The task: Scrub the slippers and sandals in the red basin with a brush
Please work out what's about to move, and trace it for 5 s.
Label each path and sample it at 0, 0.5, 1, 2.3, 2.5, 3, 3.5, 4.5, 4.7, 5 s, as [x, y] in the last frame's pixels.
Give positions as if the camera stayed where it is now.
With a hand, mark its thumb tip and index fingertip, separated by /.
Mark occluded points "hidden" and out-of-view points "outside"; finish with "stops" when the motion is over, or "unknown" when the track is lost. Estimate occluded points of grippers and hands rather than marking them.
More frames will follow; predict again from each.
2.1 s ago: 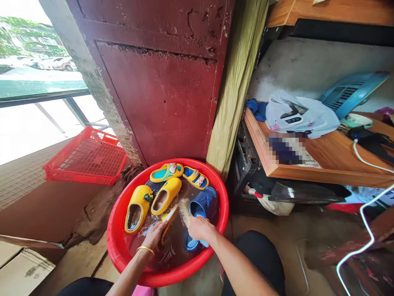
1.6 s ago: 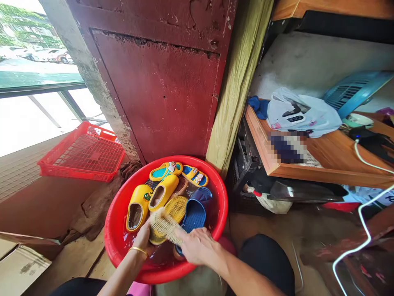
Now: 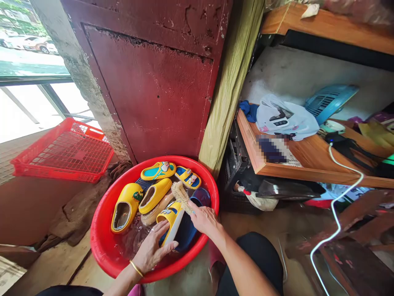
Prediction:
scrub brush with blue handle: [187, 203] [185, 209] [183, 248] [179, 227] [184, 254] [194, 225] [190, 235] [177, 238] [177, 240] [183, 237]
yellow sandal with blue insole: [171, 222] [168, 222] [166, 213] [172, 205] [165, 205] [169, 212] [162, 208] [168, 204] [170, 206] [174, 205]
left hand: [176, 242]/[174, 227] [170, 226]/[164, 229] [161, 223]/[162, 218] [166, 221]/[164, 209] [162, 219]/[161, 210] [166, 235]/[162, 233] [156, 210]/[155, 218] [160, 213]/[162, 215] [163, 214]/[165, 217] [169, 215]/[168, 214]
right hand: [193, 215]/[189, 201] [192, 222]/[188, 206] [194, 255]/[179, 240] [179, 237]/[175, 224] [192, 265]/[182, 259] [201, 235]/[191, 221] [199, 244]/[184, 234] [177, 247]/[173, 244] [178, 248]/[174, 246] [178, 233]/[175, 232]

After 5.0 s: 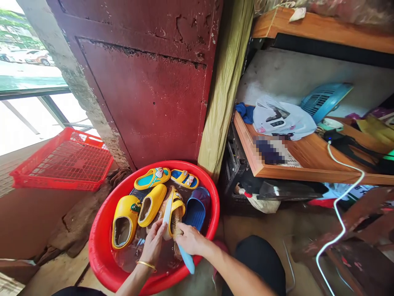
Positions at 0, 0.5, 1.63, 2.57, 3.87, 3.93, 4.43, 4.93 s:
scrub brush with blue handle: [183, 245] [185, 242] [181, 215] [178, 200] [206, 195] [207, 195] [214, 191] [210, 191]
yellow sandal with blue insole: [173, 212] hidden [164, 220] [161, 217] [133, 208] [133, 209] [143, 205] [143, 205]
yellow sandal with blue insole: [184, 179] [184, 179] [184, 179] [184, 179] [184, 179] [184, 179] [184, 179] [188, 171]
right hand: [178, 241]/[175, 240] [180, 237]/[177, 237] [191, 234]/[181, 222] [188, 221]/[182, 205] [208, 202]/[203, 194] [209, 202]/[205, 194] [214, 192]/[210, 186] [211, 192]/[209, 187]

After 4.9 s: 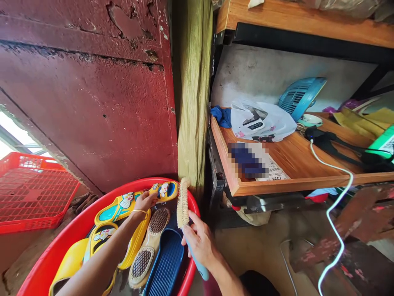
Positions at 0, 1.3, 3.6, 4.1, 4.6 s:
scrub brush with blue handle: [184, 220] [154, 250] outside [133, 281] [132, 280]
yellow sandal with blue insole: [163, 192] outside hidden hidden [88, 285]
left hand: [161, 192]/[157, 196] [124, 294]/outside unknown
right hand: [183, 224]/[184, 213] [167, 267]/[158, 256] outside outside/[138, 285] outside/[131, 283]

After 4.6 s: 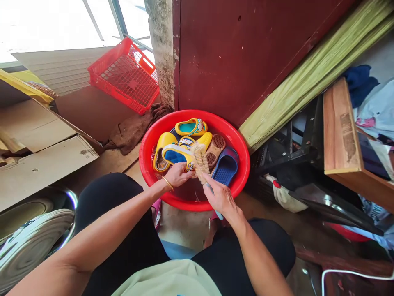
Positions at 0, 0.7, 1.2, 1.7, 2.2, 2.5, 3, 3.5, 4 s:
scrub brush with blue handle: [203, 172] [215, 174] [201, 174] [203, 178] [201, 166] [204, 168] [203, 175] stops
yellow sandal with blue insole: [180, 157] [186, 158] [189, 153] [187, 162] [192, 174] [190, 177] stops
left hand: [198, 176]/[197, 175] [195, 174]/[194, 173] [200, 176]/[194, 177] [186, 171]/[185, 173] [187, 181]/[188, 183] [182, 184]/[187, 183] [181, 185]/[186, 183] [182, 185]/[187, 185] [186, 184]/[188, 185]
right hand: [205, 187]/[201, 173] [207, 178]/[213, 165] [202, 186]/[206, 167] [210, 197]/[202, 183] [203, 175]/[200, 162] [199, 178]/[204, 161] [198, 185]/[200, 167] [199, 184]/[200, 166] [202, 186]/[199, 170]

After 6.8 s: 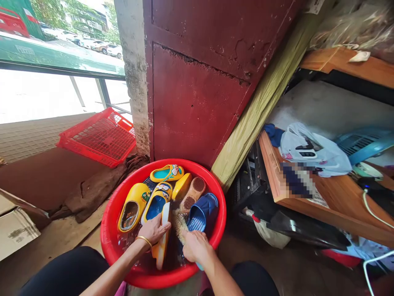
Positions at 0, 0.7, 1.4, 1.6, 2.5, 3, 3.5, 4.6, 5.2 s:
scrub brush with blue handle: [184, 232] [178, 222] [191, 219] [181, 213] [194, 196] [163, 229] [171, 221] [193, 208] [188, 210]
yellow sandal with blue insole: [163, 235] [160, 239] [153, 221] [157, 219] [170, 213] [174, 216] [178, 215] [171, 218] [169, 231]
left hand: [168, 223]/[165, 224] [165, 223]/[166, 218] [139, 211]/[145, 197] unknown
right hand: [189, 247]/[181, 236] [193, 238]/[183, 223] [197, 236]/[189, 217] [184, 230]/[183, 211] [192, 214]/[193, 197] [176, 250]/[165, 228] [184, 244]/[175, 223] [197, 228]/[195, 211] [194, 231]/[188, 216]

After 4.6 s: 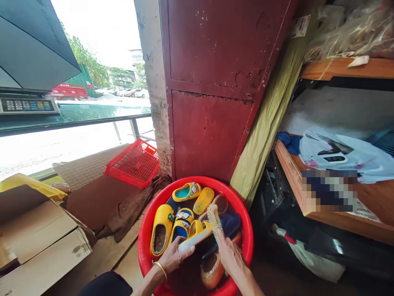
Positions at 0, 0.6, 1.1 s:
scrub brush with blue handle: [217, 225] [212, 227] [206, 238]
yellow sandal with blue insole: [196, 235] [196, 249] [192, 253]
left hand: [192, 244]/[187, 242] [188, 259]/[190, 243] [192, 250]/[187, 253]
right hand: [223, 247]/[219, 228] [220, 250]/[212, 234] [213, 256]/[204, 240]

